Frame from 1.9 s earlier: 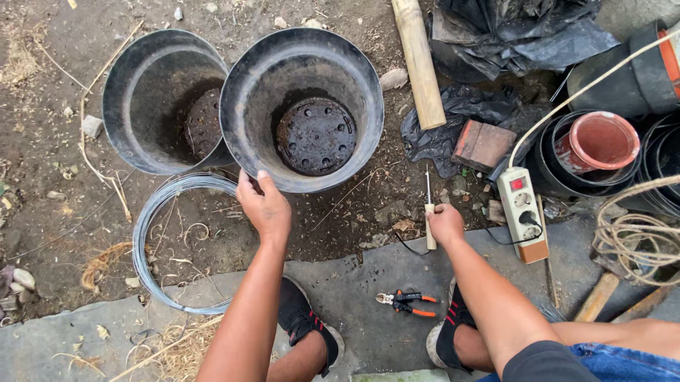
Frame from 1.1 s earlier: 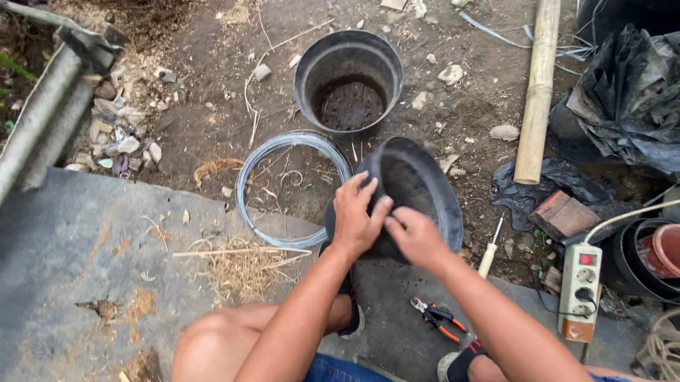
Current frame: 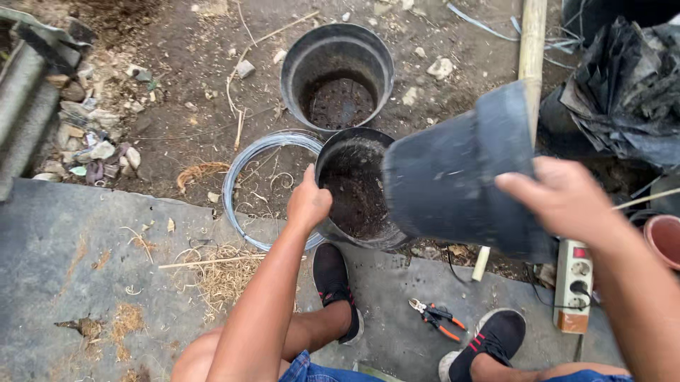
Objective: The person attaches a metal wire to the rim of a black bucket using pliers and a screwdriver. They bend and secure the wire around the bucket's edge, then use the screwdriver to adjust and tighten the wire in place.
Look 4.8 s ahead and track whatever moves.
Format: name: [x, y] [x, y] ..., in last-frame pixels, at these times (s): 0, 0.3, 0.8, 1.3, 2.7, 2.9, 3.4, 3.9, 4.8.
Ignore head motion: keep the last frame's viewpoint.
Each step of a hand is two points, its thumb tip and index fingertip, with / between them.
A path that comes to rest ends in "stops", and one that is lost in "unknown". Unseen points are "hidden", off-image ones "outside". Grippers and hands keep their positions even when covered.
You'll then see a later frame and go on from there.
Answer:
black plastic pot with dirty inside: [361, 189] [400, 182] [355, 218] stops
nested black plastic pots: [467, 175] [576, 123] [514, 117] [476, 121] [484, 112] [483, 109] [486, 110] [487, 115] [479, 109]
left hand: [324, 187]/[312, 162] [339, 182]/[339, 156] [323, 174]/[312, 154] [443, 170]/[413, 101] [452, 158]/[426, 93] [453, 157]/[429, 94] [461, 161]/[441, 96] [465, 161]/[452, 92] [470, 148]/[450, 89]
right hand: [502, 183]/[515, 189] [629, 128]/[605, 120] [485, 123]/[508, 134] [427, 144]/[439, 150] [435, 127]/[450, 138] [438, 127]/[453, 137] [448, 129]/[465, 136] [456, 128]/[474, 135] [460, 125]/[473, 132]

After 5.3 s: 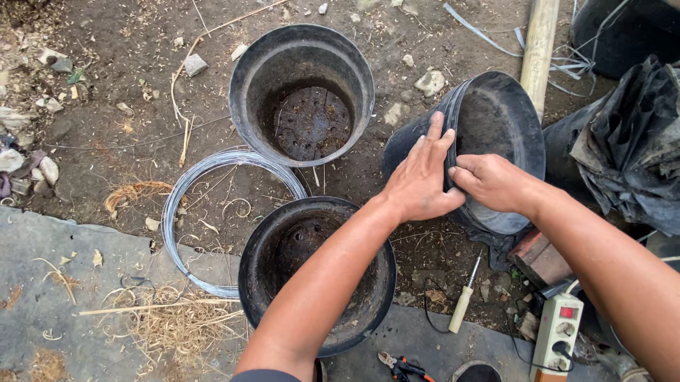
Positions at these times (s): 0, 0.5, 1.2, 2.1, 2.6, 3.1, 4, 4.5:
black plastic pot with dirty inside: [318, 276] [318, 276] [318, 276] [358, 278] [361, 294] [349, 282] [360, 266] [360, 267]
nested black plastic pots: [473, 154] [482, 157] [489, 143] [467, 166] stops
soldering iron with cream handle: [465, 297] [465, 297] [465, 297] [469, 313] [506, 309] outside outside outside
left hand: [455, 193]/[448, 127] [431, 187]/[429, 124] [389, 196]/[388, 165] [341, 333]/[341, 321] [359, 326]/[366, 312] [346, 307]/[356, 290] [364, 305]/[368, 295] [364, 308]/[369, 297]
right hand: [453, 175]/[464, 180] [457, 168]/[476, 174] [465, 209]/[471, 211] [465, 300]/[478, 304] [491, 314]/[512, 309] outside/[463, 379] outside outside

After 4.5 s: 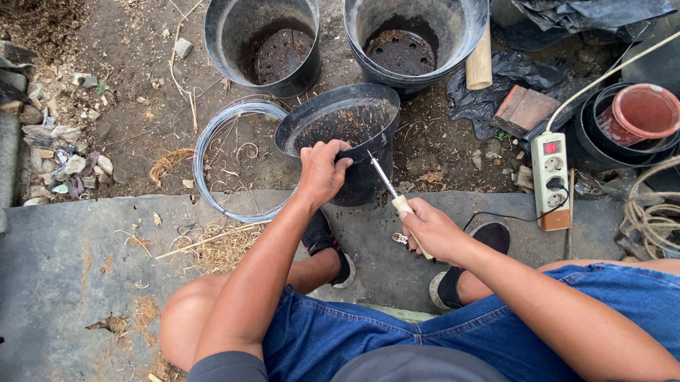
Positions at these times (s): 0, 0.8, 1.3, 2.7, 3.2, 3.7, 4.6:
black plastic pot with dirty inside: [342, 139] [342, 141] [345, 141] [345, 139] [338, 138] [390, 166] [384, 153]
soldering iron with cream handle: [401, 205] [400, 207] [408, 209] [408, 207] [433, 202] [484, 158] [440, 192]
left hand: [348, 162]/[349, 151] [351, 166]/[353, 155] [355, 172]/[358, 163] [353, 170]/[354, 165] [337, 168]/[339, 160] [335, 205]/[343, 198] [369, 221]/[370, 216]
right hand: [401, 212]/[401, 219] [400, 214]/[403, 224] [408, 223]/[420, 220] [408, 219]/[418, 217] [429, 215]/[429, 209] [461, 147]/[460, 153] [414, 190]/[426, 194]

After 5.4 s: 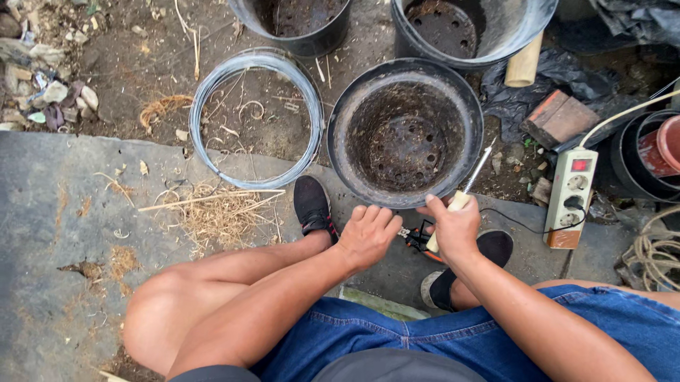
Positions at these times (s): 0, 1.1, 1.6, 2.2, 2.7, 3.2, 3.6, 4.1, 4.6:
black plastic pot with dirty inside: [405, 135] [399, 135] [396, 138] [391, 148] [387, 133] [378, 126] stops
soldering iron with cream handle: [460, 201] [459, 194] [459, 194] [452, 206] [455, 195] [416, 225] stops
left hand: [390, 233]/[394, 223] [392, 211]/[398, 205] [401, 208]/[401, 201] [386, 225]/[390, 223] [390, 203]/[393, 202] [380, 163]/[378, 155] [384, 163]/[379, 155] [385, 164]/[380, 157] [380, 169]/[386, 162]
right hand: [432, 195]/[444, 195] [426, 189]/[444, 191] [428, 186]/[444, 189] [420, 203]/[437, 203] [431, 193]/[442, 196] [414, 236]/[413, 231] [414, 234]/[414, 230] [414, 233]/[414, 230] [418, 234]/[417, 235]

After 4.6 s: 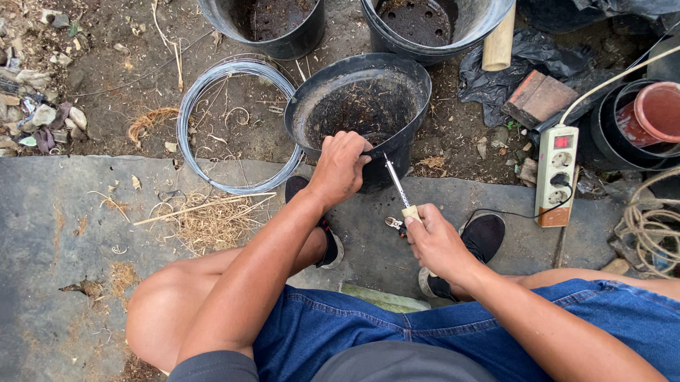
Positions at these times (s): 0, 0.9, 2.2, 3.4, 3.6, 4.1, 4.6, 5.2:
black plastic pot with dirty inside: [360, 118] [363, 118] [392, 142] [385, 126] [385, 127] [384, 129] [384, 133] [384, 134]
soldering iron with cream handle: [409, 212] [420, 206] [491, 155] [457, 174] [457, 173] [453, 179] [449, 189] [451, 191]
left hand: [364, 159]/[368, 150] [368, 158]/[372, 155] [301, 179]/[321, 167] [383, 197]/[386, 194] [383, 199]/[387, 194] [383, 201]/[382, 197] [384, 206]/[381, 201] [389, 208]/[388, 204]
right hand: [407, 219]/[407, 221] [417, 212]/[425, 212] [468, 155]/[476, 155] [432, 168]/[438, 173] [432, 168]/[438, 172] [427, 173]/[437, 181] [423, 182]/[433, 192] [424, 186]/[435, 194]

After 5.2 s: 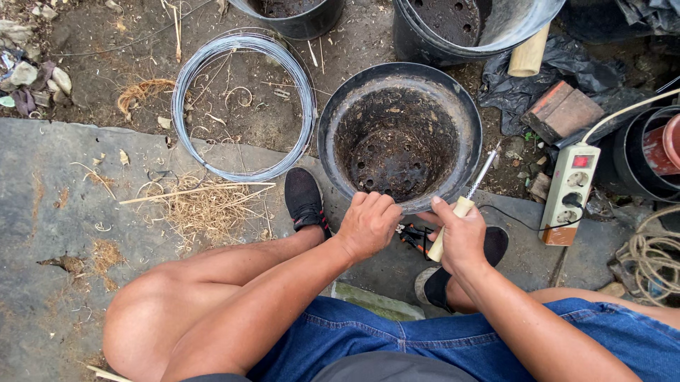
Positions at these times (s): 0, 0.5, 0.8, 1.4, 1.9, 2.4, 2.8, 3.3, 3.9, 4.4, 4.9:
black plastic pot with dirty inside: [399, 139] [381, 117] [378, 117] [380, 120] [379, 120] [381, 121] [382, 122] [385, 122] [387, 123] [384, 121] [364, 138]
soldering iron with cream handle: [463, 206] [454, 200] [432, 208] [427, 211] [427, 212] [430, 218] [434, 219] [443, 211] [442, 221] [446, 216] [596, 152]
left hand: [398, 218]/[397, 214] [394, 150]/[392, 143] [393, 145]/[385, 138] [394, 149]/[382, 143] [394, 150]/[382, 145] [383, 153]/[388, 146] [386, 153]/[388, 152] [389, 154]/[394, 153] [388, 159]/[399, 158] [384, 160]/[390, 152] [366, 164]/[366, 148]
right hand: [436, 198]/[446, 207] [448, 204]/[443, 203] [430, 219]/[427, 217] [424, 219]/[422, 220] [424, 219]/[422, 224] [432, 220]/[420, 227] [432, 219]/[424, 230] [440, 219]/[450, 221] [442, 220]/[434, 232] [445, 226]/[458, 225] [587, 159]/[569, 151]

